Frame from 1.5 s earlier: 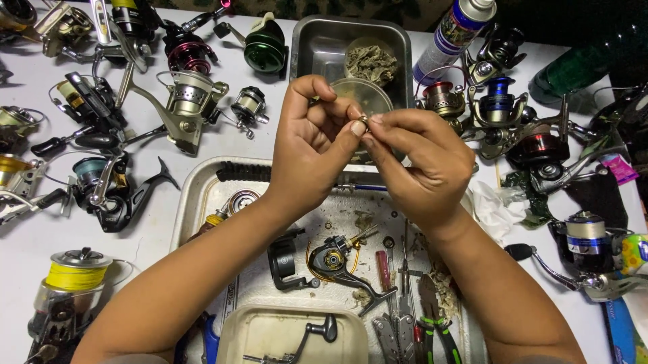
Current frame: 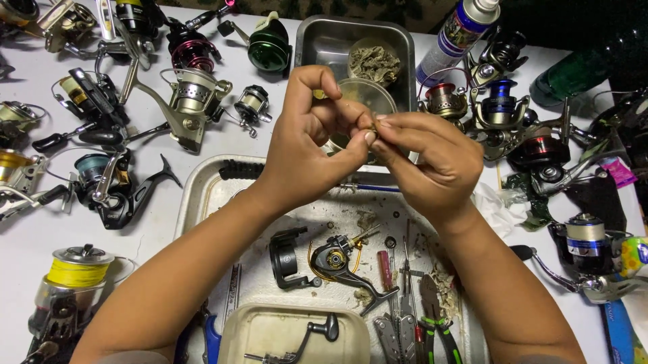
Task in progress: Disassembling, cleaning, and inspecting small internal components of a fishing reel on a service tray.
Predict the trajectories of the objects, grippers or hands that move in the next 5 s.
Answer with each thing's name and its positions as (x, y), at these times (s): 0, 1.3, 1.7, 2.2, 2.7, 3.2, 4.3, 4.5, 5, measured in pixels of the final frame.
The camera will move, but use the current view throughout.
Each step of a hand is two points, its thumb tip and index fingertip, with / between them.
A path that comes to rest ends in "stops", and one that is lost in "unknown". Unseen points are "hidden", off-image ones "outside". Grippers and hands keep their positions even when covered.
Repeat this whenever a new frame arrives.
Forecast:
small brass pinion gear: (372, 130) (375, 134) (372, 131) (371, 119) (371, 114) (376, 117) (372, 113) (376, 118) (381, 123)
left hand: (367, 138)/(340, 97) (368, 141)/(344, 104) (369, 135)/(341, 108) (371, 125)/(370, 92) (364, 119)/(375, 105) (373, 124)/(381, 112) (370, 123)/(380, 121) (374, 123)/(382, 121) (378, 128)/(384, 124)
right hand: (370, 139)/(381, 130) (368, 147)/(382, 138) (369, 141)/(381, 131) (374, 131)/(384, 122) (382, 122)/(391, 107) (378, 125)/(388, 117) (372, 126)/(380, 113) (375, 124)/(385, 118) (381, 126)/(390, 124)

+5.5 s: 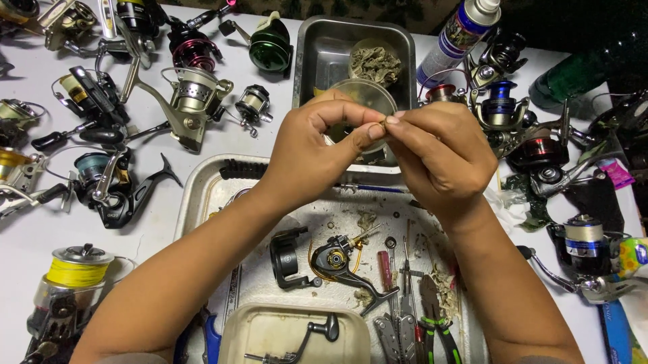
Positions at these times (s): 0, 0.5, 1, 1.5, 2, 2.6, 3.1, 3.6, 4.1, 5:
small brass pinion gear: (384, 123) (384, 128) (386, 129) (376, 113) (379, 117) (379, 122) (379, 123) (376, 119) (381, 126) (383, 129)
small dark ring bearing: hidden hidden hidden (403, 113) (397, 116) (391, 119) (386, 121) hidden hidden hidden
left hand: (382, 130)/(382, 124) (383, 134)/(383, 126) (384, 133)/(383, 127) (370, 120)/(378, 111) (371, 123)/(380, 118) (374, 128)/(379, 122) (373, 128)/(380, 121) (372, 127)/(382, 121) (373, 133)/(384, 123) (376, 137)/(387, 132)
right hand: (384, 130)/(390, 124) (383, 131)/(388, 125) (386, 130)/(394, 129) (403, 121)/(410, 119) (383, 122)/(392, 115) (403, 118)/(402, 104) (391, 119)/(394, 113) (379, 125)/(382, 119) (382, 133)/(387, 129) (383, 136)/(388, 132)

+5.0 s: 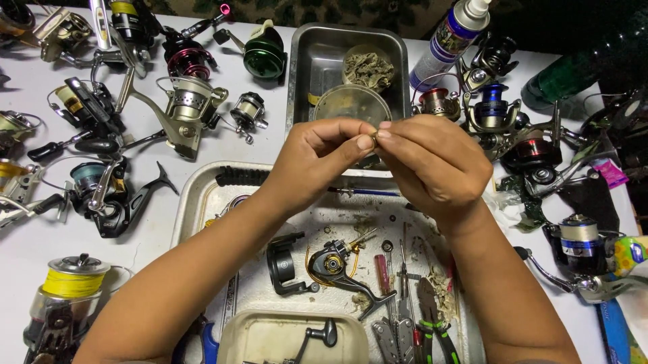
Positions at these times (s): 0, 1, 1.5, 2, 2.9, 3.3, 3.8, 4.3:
left hand: (369, 143)/(380, 137) (371, 128)/(383, 128) (369, 128)/(379, 126) (368, 126)/(379, 126) (371, 127)/(375, 111) (368, 125)/(376, 121) (365, 124)/(374, 125) (368, 127)/(375, 128)
right hand: (375, 142)/(379, 137) (378, 128)/(371, 135) (373, 126)/(367, 132) (376, 127)/(369, 131) (375, 121)/(375, 127) (380, 126)/(382, 129) (378, 126)/(376, 128) (374, 127)/(372, 131)

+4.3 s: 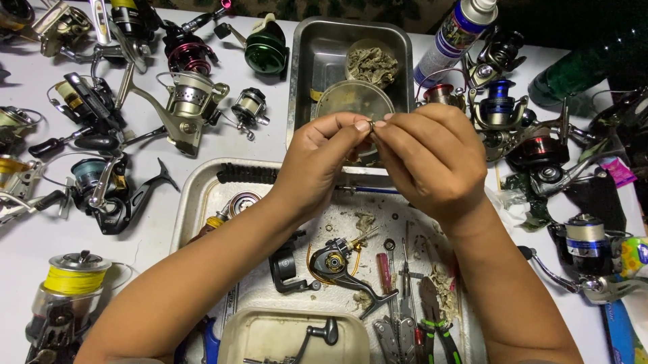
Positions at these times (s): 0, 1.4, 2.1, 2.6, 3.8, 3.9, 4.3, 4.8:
right hand: (377, 124)/(375, 129) (375, 128)/(377, 129) (371, 126)/(377, 119) (372, 131)/(380, 125) (376, 132)/(384, 127) (376, 132)/(382, 124) (380, 133)/(384, 126) (380, 138)/(385, 133)

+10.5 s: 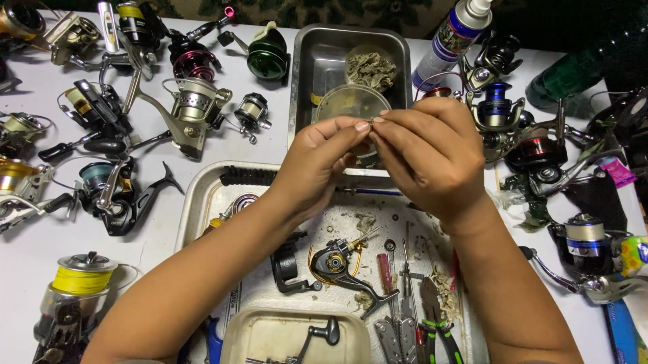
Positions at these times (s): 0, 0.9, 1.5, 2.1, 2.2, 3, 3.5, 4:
small brass pinion gear: (370, 122) (372, 127) (371, 127) (371, 129) (371, 126) (366, 123) (363, 122) (341, 106)
small dark ring bearing: hidden hidden hidden hidden hidden (382, 123) (368, 189) (357, 242)
left hand: (366, 131)/(371, 132) (366, 135)/(373, 133) (367, 134)/(375, 135) (367, 135)/(375, 132) (368, 135)/(377, 134) (360, 127)/(366, 130) (357, 124)/(365, 129) (341, 110)/(335, 111)
right hand: (370, 127)/(376, 121) (375, 131)/(380, 126) (376, 131)/(376, 121) (372, 133)/(380, 130) (370, 134)/(376, 126) (384, 121)/(388, 121) (369, 133)/(373, 130) (355, 237)/(349, 234)

